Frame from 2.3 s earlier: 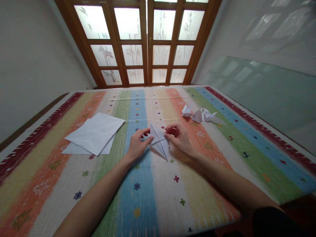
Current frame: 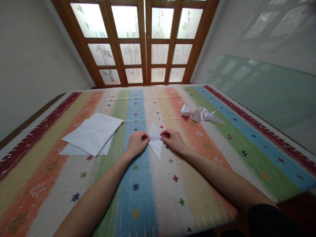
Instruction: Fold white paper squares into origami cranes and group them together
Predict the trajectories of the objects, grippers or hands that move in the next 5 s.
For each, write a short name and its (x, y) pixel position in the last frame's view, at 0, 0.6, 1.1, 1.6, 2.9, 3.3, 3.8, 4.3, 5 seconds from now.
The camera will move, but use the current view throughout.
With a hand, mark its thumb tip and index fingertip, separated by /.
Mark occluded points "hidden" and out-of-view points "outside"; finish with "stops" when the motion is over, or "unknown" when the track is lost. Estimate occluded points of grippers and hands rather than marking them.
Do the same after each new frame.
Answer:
left hand: (148, 139)/(148, 141) (149, 139)/(149, 130) (149, 141)/(150, 142) (147, 139)/(149, 140) (146, 142)/(149, 141) (147, 141)/(147, 142) (147, 141)/(147, 143) (147, 143)/(146, 145) (153, 144)/(149, 144)
right hand: (162, 138)/(160, 135) (161, 139)/(161, 140) (162, 139)/(161, 140) (161, 139)/(160, 141) (161, 143)/(161, 146) stops

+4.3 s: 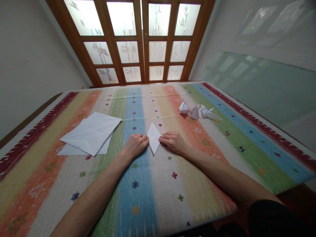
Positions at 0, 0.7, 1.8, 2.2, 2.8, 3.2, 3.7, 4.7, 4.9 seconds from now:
partly folded white paper crane: (154, 138) (154, 138) (155, 136) (154, 135) (156, 132) (157, 133) (155, 133) (156, 140) (159, 140)
left hand: (146, 141)/(145, 143) (152, 142)/(148, 142) (160, 154)/(156, 139) (155, 150)/(158, 142) (148, 135)/(146, 130) (155, 139)/(152, 130) (154, 137)/(151, 136) (147, 140)/(145, 126) (158, 151)/(160, 142)
right hand: (160, 142)/(160, 144) (160, 142)/(160, 144) (163, 141)/(158, 140) (166, 137)/(159, 133) (164, 133)/(163, 122) (161, 136)/(162, 132) (160, 139)/(159, 133) (164, 135)/(161, 133) (165, 136)/(162, 135)

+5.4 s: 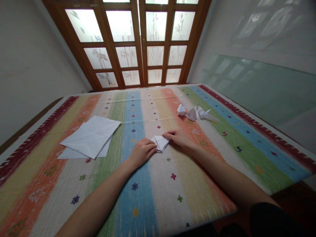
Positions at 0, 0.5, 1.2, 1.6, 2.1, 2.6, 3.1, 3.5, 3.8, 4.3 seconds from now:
left hand: (158, 149)/(158, 148) (155, 144)/(155, 146) (149, 148)/(147, 150) (146, 146)/(143, 148) (137, 139)/(135, 143) (162, 162)/(155, 148) (162, 161)/(148, 149) (155, 157)/(140, 154) (167, 165)/(158, 147) (167, 165)/(157, 147)
right hand: (163, 136)/(162, 138) (162, 146)/(157, 143) (158, 148)/(160, 149) (157, 144)/(159, 147) (157, 144)/(159, 146) (157, 145)/(161, 146) (159, 143)/(163, 146) (161, 143)/(163, 141) (161, 143)/(162, 139) (156, 139)/(153, 137)

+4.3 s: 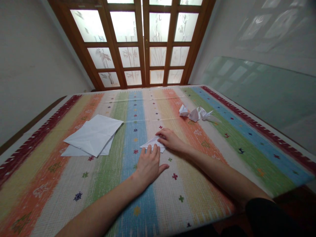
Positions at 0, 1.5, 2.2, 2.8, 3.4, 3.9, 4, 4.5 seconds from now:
left hand: (169, 165)/(159, 147) (163, 162)/(152, 148) (162, 161)/(151, 147) (162, 161)/(157, 146) (162, 158)/(158, 146) (158, 153)/(156, 149) (158, 151)/(156, 149) (153, 144)/(155, 144)
right hand: (158, 139)/(155, 137) (158, 142)/(154, 145) (160, 143)/(154, 144) (169, 143)/(161, 140) (163, 149)/(159, 145) (173, 136)/(171, 138) (175, 134)/(172, 133) (165, 150)/(162, 140)

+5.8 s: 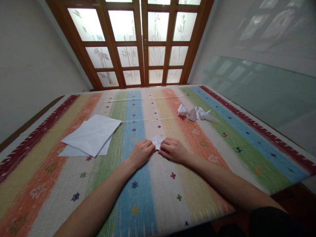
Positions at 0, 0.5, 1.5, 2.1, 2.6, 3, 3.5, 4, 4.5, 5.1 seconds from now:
left hand: (157, 149)/(153, 151) (149, 145)/(145, 148) (146, 146)/(142, 146) (150, 150)/(146, 146) (168, 174)/(155, 148) (167, 174)/(154, 148) (167, 170)/(156, 150) (168, 167)/(160, 147) stops
right hand: (159, 151)/(161, 152) (159, 145)/(161, 148) (159, 145)/(162, 148) (159, 145)/(161, 148) (160, 145)/(163, 147) (162, 145)/(165, 148) (164, 146)/(167, 145) (160, 139)/(157, 133) (161, 140)/(159, 143) (160, 144)/(158, 147)

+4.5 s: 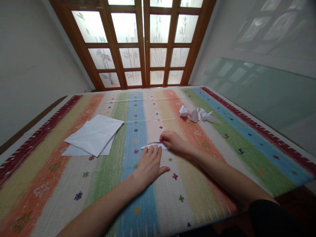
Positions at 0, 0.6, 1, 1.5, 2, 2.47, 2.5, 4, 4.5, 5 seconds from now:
partly folded white paper crane: (157, 144) (157, 145) (158, 145) (159, 145) (160, 144) (156, 140) (156, 140) (157, 138) (162, 136) (157, 136)
left hand: (170, 167)/(161, 148) (169, 167)/(160, 148) (168, 168)/(159, 148) (164, 166)/(155, 147) (158, 148)/(155, 141) (155, 141)/(153, 135) (155, 140)/(152, 135) (156, 142)/(151, 136) (158, 145)/(159, 142) (155, 142)/(154, 143)
right hand: (163, 141)/(161, 143) (162, 145)/(160, 148) (163, 145)/(160, 147) (168, 144)/(164, 145) (167, 147)/(162, 141) (166, 138)/(167, 128) (166, 137)/(167, 128) (158, 143)/(158, 142) (161, 143)/(168, 138) (161, 143)/(166, 140)

